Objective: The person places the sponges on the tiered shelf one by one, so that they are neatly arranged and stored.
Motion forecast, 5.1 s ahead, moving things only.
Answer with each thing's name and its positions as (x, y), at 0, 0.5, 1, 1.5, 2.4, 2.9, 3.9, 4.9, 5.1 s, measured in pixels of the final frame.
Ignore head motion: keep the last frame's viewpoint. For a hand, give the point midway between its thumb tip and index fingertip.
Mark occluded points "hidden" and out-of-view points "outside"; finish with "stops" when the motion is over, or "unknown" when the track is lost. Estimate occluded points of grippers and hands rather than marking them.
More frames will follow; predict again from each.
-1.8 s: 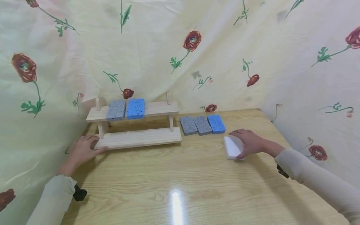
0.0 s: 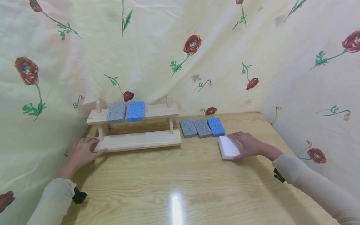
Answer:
white rectangular sponge: (228, 148) (222, 143) (215, 138) (210, 133) (202, 123) (196, 119) (181, 113) (166, 107) (164, 106)
right hand: (236, 147) (230, 143) (222, 138) (218, 133) (210, 123) (204, 119) (189, 113) (173, 107) (172, 106)

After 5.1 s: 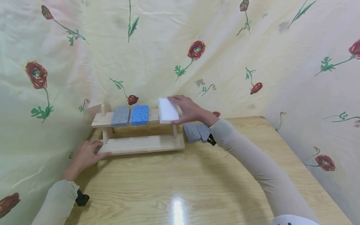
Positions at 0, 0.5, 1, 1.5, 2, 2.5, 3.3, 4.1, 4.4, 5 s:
white rectangular sponge: (168, 110) (165, 109) (163, 110) (161, 110) stops
right hand: (175, 110) (172, 109) (170, 110) (168, 109) (167, 110) (166, 110) (166, 111) (166, 110) (169, 110) (182, 114)

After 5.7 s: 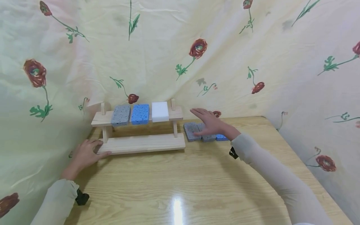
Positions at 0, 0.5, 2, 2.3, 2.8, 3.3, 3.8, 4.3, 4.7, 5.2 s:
gray speckled sponge: (192, 131) (192, 131) (192, 132) (192, 132) (192, 135) (192, 136) (192, 137) (192, 139) (194, 139) (196, 138)
right hand: (197, 122) (201, 126) (198, 130) (198, 131) (199, 133) (200, 135) (199, 137) (199, 138) (201, 138) (203, 138)

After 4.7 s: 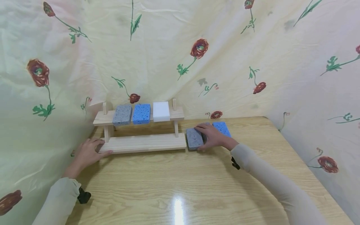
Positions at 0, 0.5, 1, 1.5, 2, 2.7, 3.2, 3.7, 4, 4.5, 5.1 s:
gray speckled sponge: (195, 139) (197, 138) (197, 136) (196, 135) (190, 136) (174, 140) (166, 142) (159, 143) (155, 143) (149, 142) (141, 143)
right hand: (202, 138) (204, 138) (205, 136) (204, 136) (197, 137) (182, 141) (174, 143) (167, 143) (163, 143) (157, 143) (149, 144)

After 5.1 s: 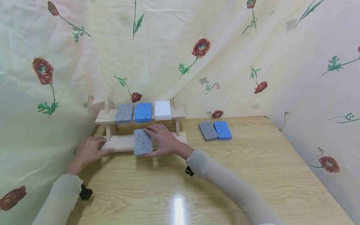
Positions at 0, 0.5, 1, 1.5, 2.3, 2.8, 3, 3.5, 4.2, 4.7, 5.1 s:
gray speckled sponge: (143, 142) (137, 143) (133, 142) (131, 141) (127, 142) (125, 142) stops
right hand: (151, 142) (145, 144) (142, 142) (139, 142) (134, 142) stops

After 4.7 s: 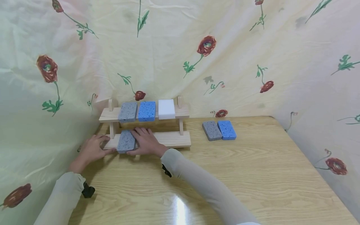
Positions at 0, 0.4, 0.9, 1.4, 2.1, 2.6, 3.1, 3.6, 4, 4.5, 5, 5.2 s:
right hand: (134, 141) (135, 141) (142, 142) (152, 143) (173, 140) (191, 136) (209, 130) (216, 129) stops

